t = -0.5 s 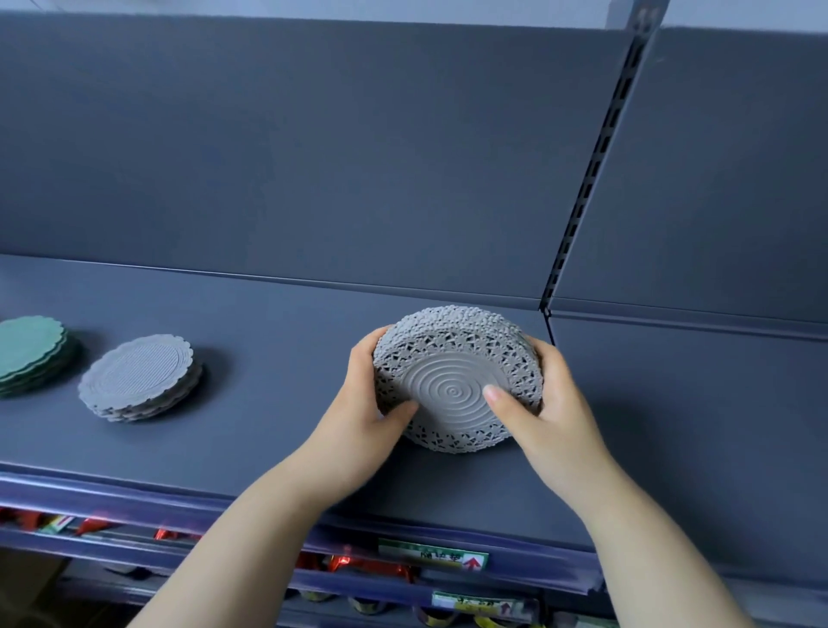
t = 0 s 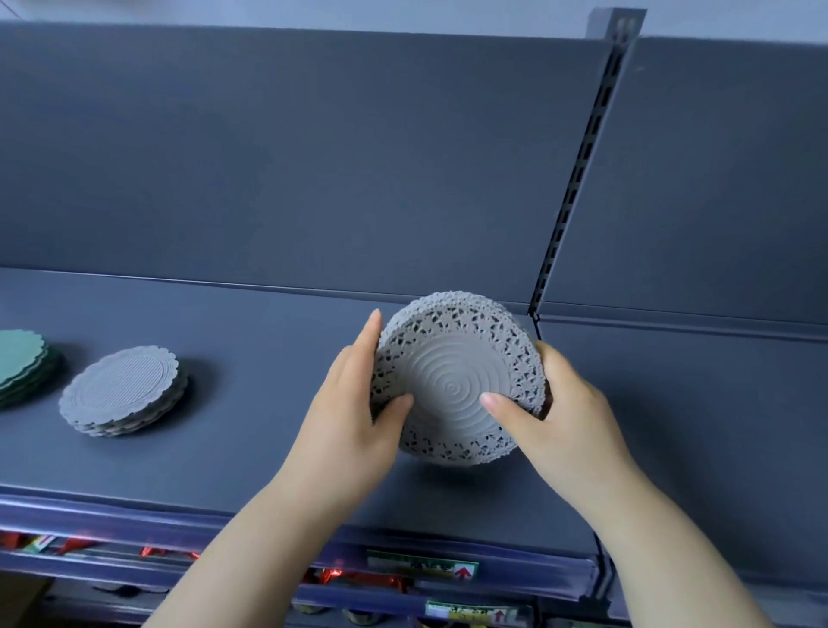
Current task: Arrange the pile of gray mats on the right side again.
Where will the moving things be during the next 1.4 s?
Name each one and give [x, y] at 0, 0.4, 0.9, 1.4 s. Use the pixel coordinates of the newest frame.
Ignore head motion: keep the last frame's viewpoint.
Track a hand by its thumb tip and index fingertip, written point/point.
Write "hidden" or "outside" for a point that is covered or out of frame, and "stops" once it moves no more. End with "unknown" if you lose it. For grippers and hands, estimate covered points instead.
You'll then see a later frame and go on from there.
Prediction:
stack of gray lace-edged round mats: [457, 382] [435, 420] [434, 423] [424, 422]
left hand: [404, 394]/[377, 308] [390, 409]/[388, 338] [394, 431]/[382, 389] [363, 461]/[371, 460]
right hand: [484, 393]/[504, 340] [457, 411]/[480, 383] [453, 421]/[492, 368] [479, 461]/[483, 453]

